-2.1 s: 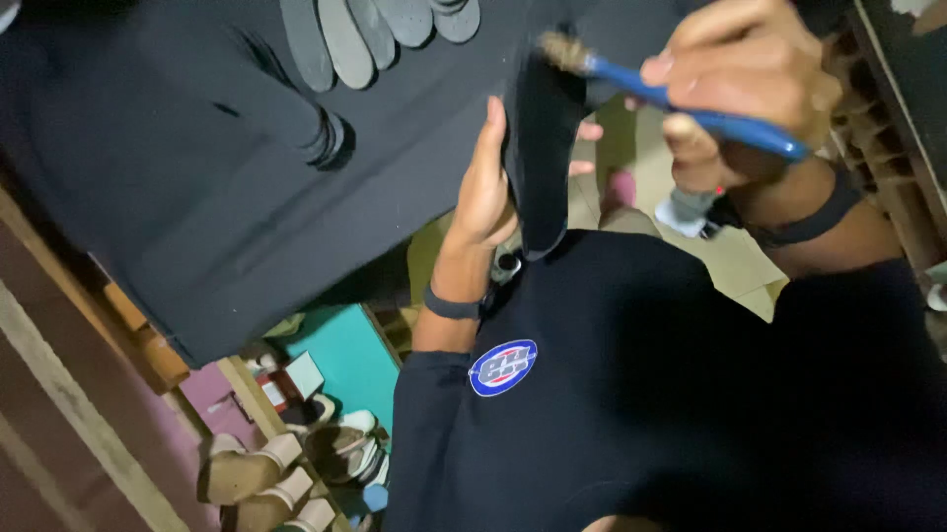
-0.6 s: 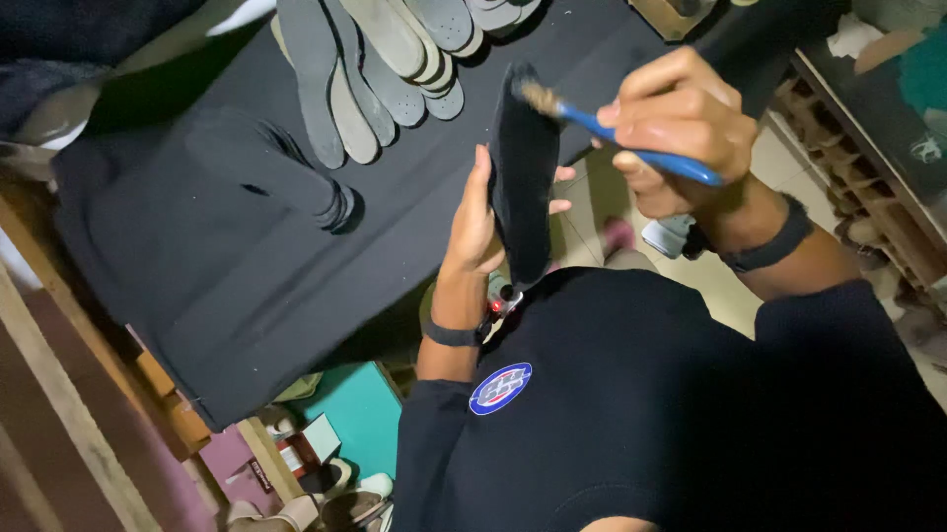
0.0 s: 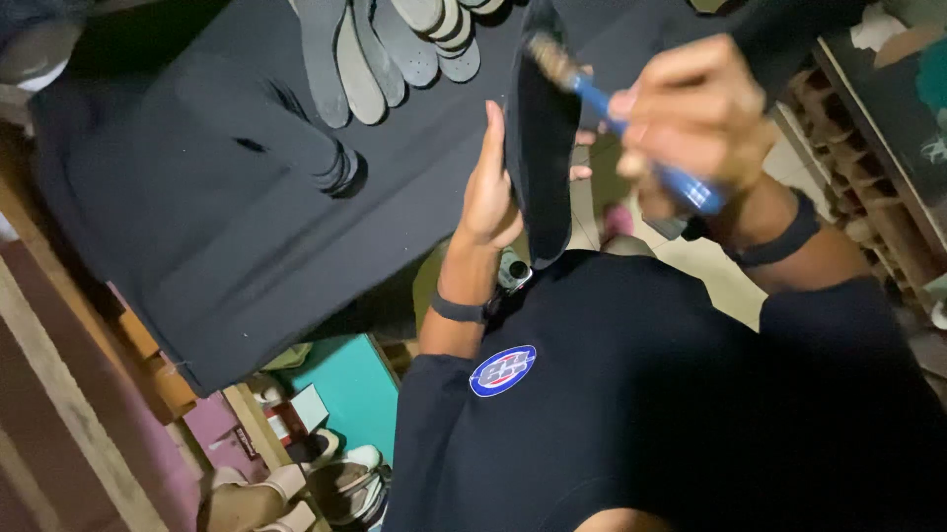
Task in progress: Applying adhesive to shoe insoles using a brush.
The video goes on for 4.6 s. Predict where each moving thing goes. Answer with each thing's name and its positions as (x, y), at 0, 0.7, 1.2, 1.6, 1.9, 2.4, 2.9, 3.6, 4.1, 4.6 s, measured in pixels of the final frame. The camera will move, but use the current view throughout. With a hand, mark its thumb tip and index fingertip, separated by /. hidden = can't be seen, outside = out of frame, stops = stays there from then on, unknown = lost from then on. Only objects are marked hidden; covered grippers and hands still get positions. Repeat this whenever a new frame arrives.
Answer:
blue-handled glue brush: (624, 123) (613, 182) (633, 149) (633, 150) (605, 178) (732, 54) (788, 20) outside outside outside
black insole: (543, 133) (523, 141) (531, 147) (542, 141) (543, 133) (591, 106) (642, 52) (619, 91) (630, 111) (717, 83)
left hand: (488, 108)/(563, 88) (458, 108)/(519, 65) (468, 97)/(534, 69) (477, 87)/(550, 54) (482, 76)/(555, 55) (526, 60)/(616, 44) outside (544, 60)/(607, 16) (563, 76)/(618, 41) (678, 7)/outside
right hand: (614, 161)/(633, 141) (605, 210)/(615, 187) (614, 174)/(625, 153) (621, 173)/(634, 151) (598, 192)/(613, 175) (715, 74)/(739, 46) (777, 36)/(799, 3) outside (735, 1)/outside (830, 97)/(845, 67)

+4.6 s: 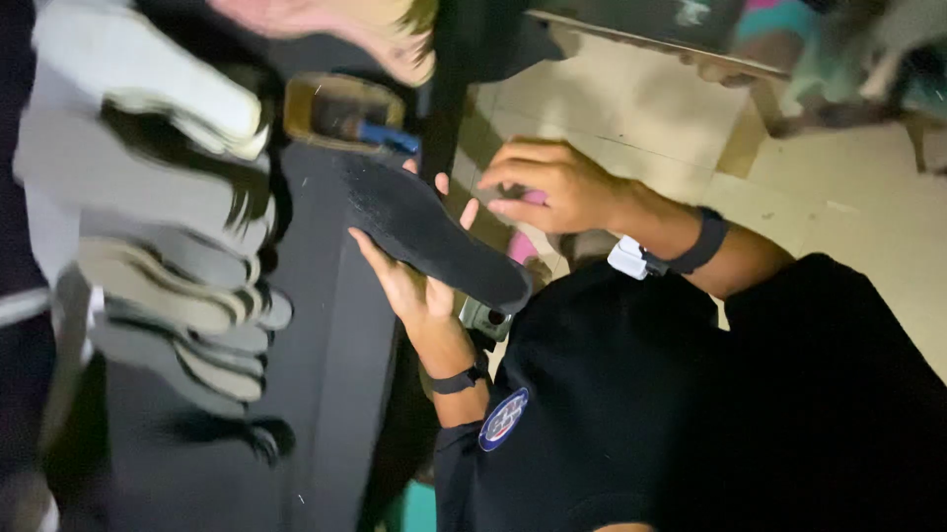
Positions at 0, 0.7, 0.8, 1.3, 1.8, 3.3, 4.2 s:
black insole: (429, 236) outside outside outside outside outside outside
left hand: (351, 230)/(387, 173) outside outside outside outside outside outside
right hand: (499, 205)/(487, 185) (808, 145)/(824, 94) (853, 116)/(879, 57) outside outside outside outside

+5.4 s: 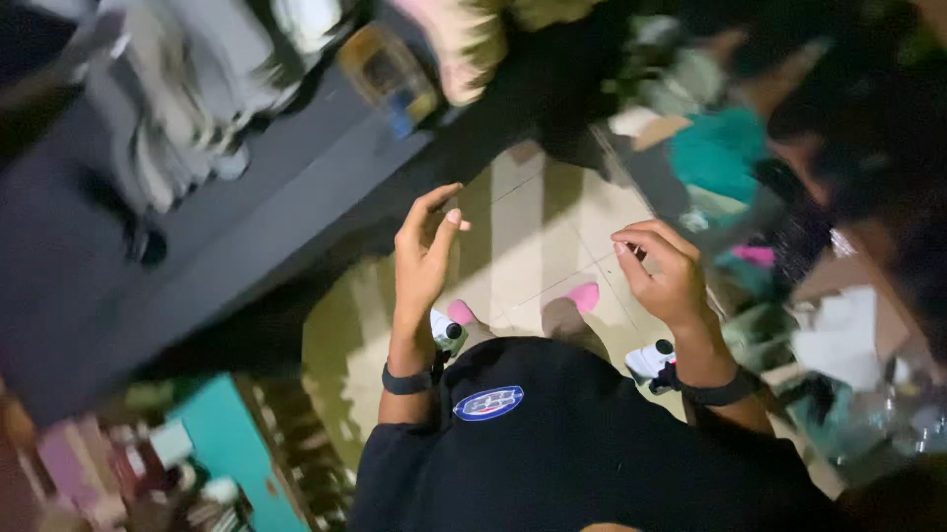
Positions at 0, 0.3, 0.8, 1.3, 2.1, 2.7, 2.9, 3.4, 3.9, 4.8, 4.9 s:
blue-handled glue brush: (392, 103) (392, 103) (392, 103) (392, 103) (392, 103) (392, 103) (392, 103) (392, 103) (392, 103) (401, 78) (399, 71)
black insole: (101, 214) (101, 214) (101, 214) (101, 214) (89, 204) (113, 202) (121, 201) (63, 200) (198, 177) (295, 183) (293, 183)
left hand: (456, 213)/(455, 189) (251, 316)/(252, 294) (158, 433)/(154, 418) (68, 392)/(66, 377) outside/(10, 382) (14, 371)/(21, 350) (24, 358)/(30, 337) (84, 299)/(93, 275) (183, 170)/(208, 133) (261, 161)/(304, 149) (256, 162)/(304, 150)
right hand: (616, 244)/(615, 236) (439, 249)/(434, 245) (190, 292)/(176, 287) (47, 233)/(37, 219) (122, 232)/(91, 194) unknown

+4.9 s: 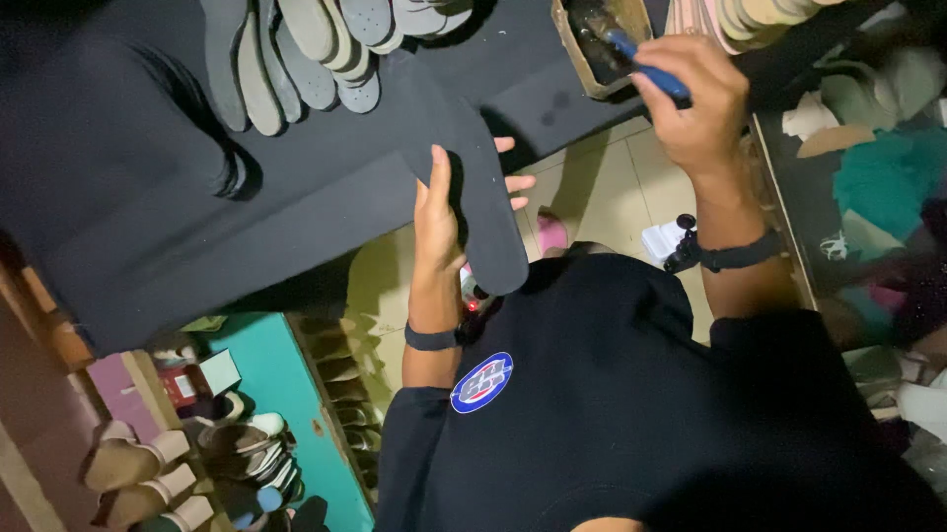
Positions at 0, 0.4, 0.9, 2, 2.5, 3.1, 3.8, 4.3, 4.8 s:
blue-handled glue brush: (633, 56) (701, 64) (695, 72) (497, 270) (549, 226) (525, 287) (502, 244) (522, 210) (558, 215)
black insole: (465, 174) (503, 160) (501, 184) (458, 233) (470, 240) (448, 235) (462, 227) (475, 231) (469, 222)
left hand: (436, 147)/(482, 134) (489, 141)/(530, 132) (430, 158)/(530, 137) (399, 216)/(479, 167) (412, 225)/(495, 184) (386, 213)/(468, 164) (418, 208)/(490, 174) (428, 209)/(496, 166) (409, 206)/(494, 163)
right hand: (631, 79)/(639, 54) (715, 80)/(724, 66) (722, 82)/(726, 65) (520, 293)/(508, 279) (557, 224)/(557, 205) (536, 289)/(536, 274) (509, 263)/(514, 247) (535, 234)/(540, 223) (572, 215)/(571, 208)

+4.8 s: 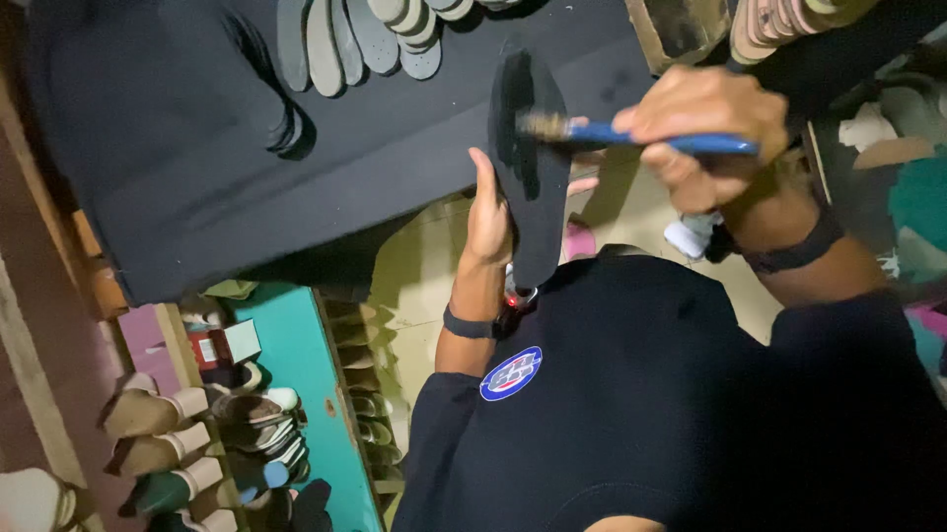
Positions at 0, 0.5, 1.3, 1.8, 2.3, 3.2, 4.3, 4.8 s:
blue-handled glue brush: (639, 136) (605, 216) (617, 183) (613, 207) (587, 209) (635, 179) (590, 212) (609, 198)
black insole: (530, 163) (505, 149) (512, 147) (516, 145) (519, 139) (530, 141) (520, 119) (522, 117)
left hand: (466, 148)/(557, 113) (433, 136)/(523, 89) (439, 128)/(530, 82) (445, 115)/(537, 74) (452, 109)/(541, 70) (457, 114)/(546, 81) (470, 91)/(546, 61) (471, 95)/(556, 82)
right hand: (647, 147)/(649, 136) (600, 234)/(601, 218) (618, 204)/(618, 189) (606, 218)/(608, 204) (591, 238)/(595, 223) (632, 199)/(632, 178) (588, 241)/(595, 224) (608, 223)/(614, 204)

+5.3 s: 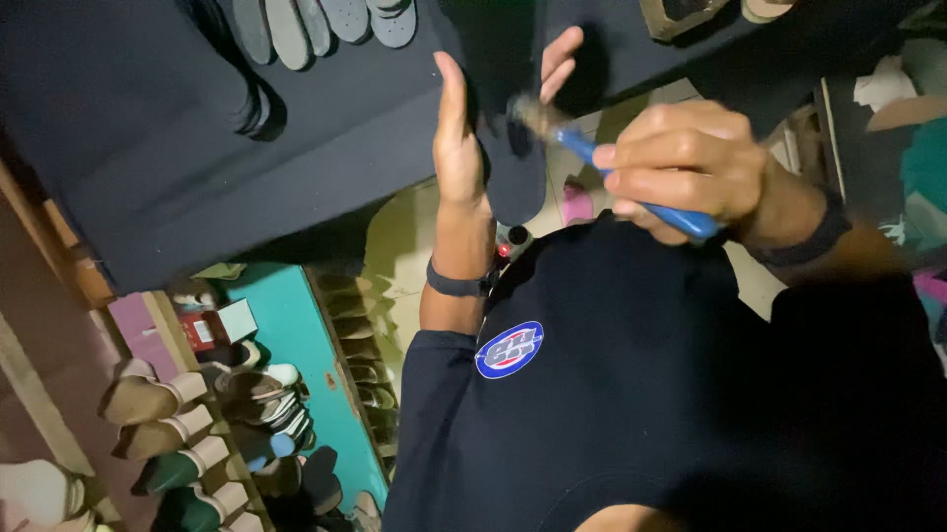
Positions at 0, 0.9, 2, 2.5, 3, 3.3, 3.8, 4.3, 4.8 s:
blue-handled glue brush: (613, 167) (640, 133) (658, 133) (647, 195) (655, 113) (599, 216) (598, 189) (621, 181) (643, 195)
black insole: (500, 81) (526, 90) (536, 100) (536, 115) (549, 102) (528, 95) (524, 99) stops
left hand: (436, 63)/(546, 43) (460, 64)/(552, 32) (468, 78)/(547, 41) (472, 74)/(568, 49) (479, 88)/(543, 36) (472, 84)/(530, 38) (476, 85)/(557, 67) (467, 77)/(562, 73) (453, 55)/(539, 44)
right hand: (611, 201)/(618, 181) (641, 174)/(656, 145) (665, 165)/(671, 135) (651, 206)/(650, 187) (648, 143)/(664, 116) (600, 241)/(608, 222) (596, 233)/(607, 210) (626, 209)/(639, 190) (652, 226)/(659, 204)

